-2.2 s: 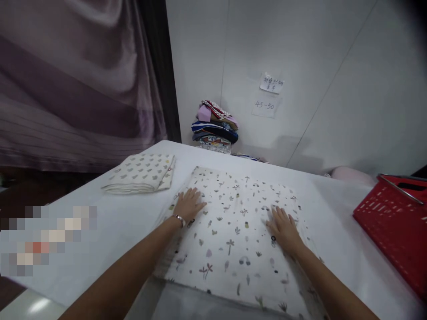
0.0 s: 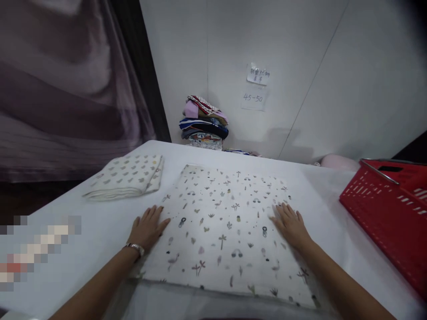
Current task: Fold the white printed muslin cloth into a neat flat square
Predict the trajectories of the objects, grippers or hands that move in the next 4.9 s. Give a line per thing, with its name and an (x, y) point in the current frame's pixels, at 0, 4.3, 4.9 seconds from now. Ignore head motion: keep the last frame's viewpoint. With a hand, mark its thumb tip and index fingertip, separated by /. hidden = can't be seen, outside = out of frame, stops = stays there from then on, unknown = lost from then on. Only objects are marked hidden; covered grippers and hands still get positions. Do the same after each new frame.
white printed muslin cloth: (225, 222) (250, 211) (256, 219)
left hand: (164, 220)/(161, 208) (290, 244)/(289, 239) (294, 274)/(290, 255)
right hand: (274, 220)/(276, 208) (278, 217)/(266, 225) (283, 212)/(267, 214)

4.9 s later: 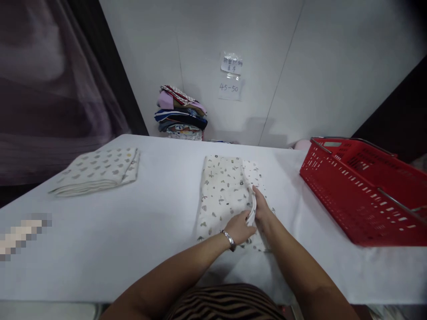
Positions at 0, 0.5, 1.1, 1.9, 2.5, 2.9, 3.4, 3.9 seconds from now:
white printed muslin cloth: (228, 196) (228, 194) (235, 189) (238, 192) (241, 198) (243, 204) stops
left hand: (254, 230)/(253, 218) (253, 230)/(254, 223) (271, 232)/(273, 224) (284, 242)/(279, 235) (211, 237)/(211, 220) (214, 245)/(213, 225) (214, 240)/(214, 225) (213, 239)/(213, 225)
right hand: (250, 187)/(238, 190) (239, 169)/(235, 172) (248, 162)/(248, 161) (256, 167)/(258, 161) (266, 199)/(272, 185) (282, 241)/(287, 216) (284, 243)/(286, 219) (283, 239)/(286, 223)

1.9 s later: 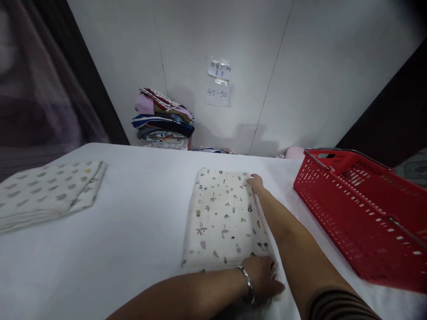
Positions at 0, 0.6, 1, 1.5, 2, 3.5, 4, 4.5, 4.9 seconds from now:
white printed muslin cloth: (225, 218) (227, 234) (228, 247) (230, 249) (229, 246) (154, 263) (164, 250) (165, 228) (180, 215)
left hand: (283, 293)/(276, 277) (184, 297)/(187, 267) (188, 308)/(189, 274) (189, 300)/(191, 272) (187, 298)/(189, 273) (77, 246)/(92, 238) (103, 240)/(103, 239) (117, 197)/(116, 195) (176, 188)/(175, 178)
right hand: (247, 181)/(249, 175) (259, 226)/(265, 206) (281, 292)/(284, 248) (283, 291)/(284, 253) (281, 285)/(283, 257) (219, 183)/(219, 184) (204, 180)/(209, 176) (215, 173)/(220, 169) (217, 175)/(221, 169)

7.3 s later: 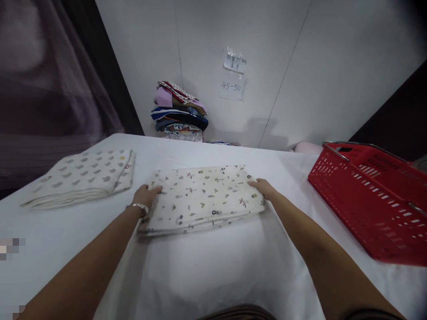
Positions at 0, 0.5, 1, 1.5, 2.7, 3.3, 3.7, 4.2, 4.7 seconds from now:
white printed muslin cloth: (202, 196) (211, 190) (213, 199) stops
left hand: (164, 183)/(156, 185) (168, 198)/(159, 196) (159, 214)/(146, 204) (198, 218)/(200, 214) (217, 225)/(219, 212) (216, 225)/(220, 212) (216, 225)/(219, 212) (216, 225)/(220, 213) (216, 230)/(219, 218)
right hand: (248, 182)/(250, 183) (258, 195)/(259, 195) (261, 211)/(267, 200) (230, 219)/(226, 216) (273, 211)/(274, 218) (265, 214)/(274, 220) unknown

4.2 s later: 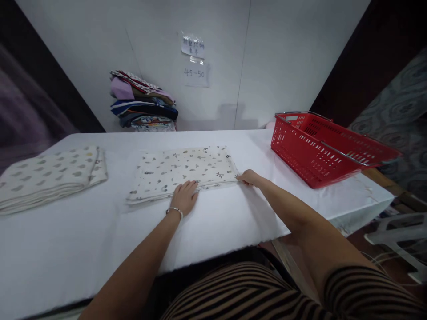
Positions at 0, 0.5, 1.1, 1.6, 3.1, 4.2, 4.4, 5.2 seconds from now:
white printed muslin cloth: (185, 171) (190, 172) (207, 176) (205, 179) (204, 180) (201, 180) stops
left hand: (196, 192)/(199, 184) (196, 195)/(198, 187) (187, 220)/(192, 209) (155, 217)/(154, 220) (162, 212)/(160, 219) (153, 217)/(151, 220) (154, 218)/(152, 221) (156, 214)/(155, 215)
right hand: (236, 180)/(243, 182) (239, 176)/(243, 177) (250, 176)/(249, 173) (159, 217)/(159, 215) (163, 204)/(165, 206) (160, 212)/(163, 213) stops

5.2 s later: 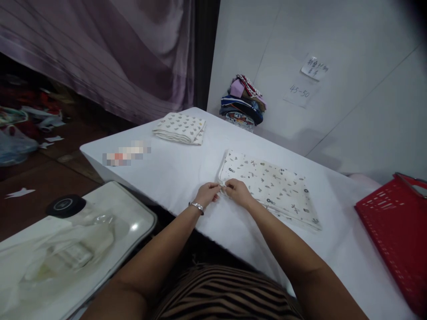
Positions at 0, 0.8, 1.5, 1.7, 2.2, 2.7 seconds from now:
right hand: (225, 187)/(226, 190) (228, 184)/(229, 183) (232, 182)/(232, 182) (229, 183)/(229, 183) (226, 185)/(228, 183) (231, 182)/(232, 182)

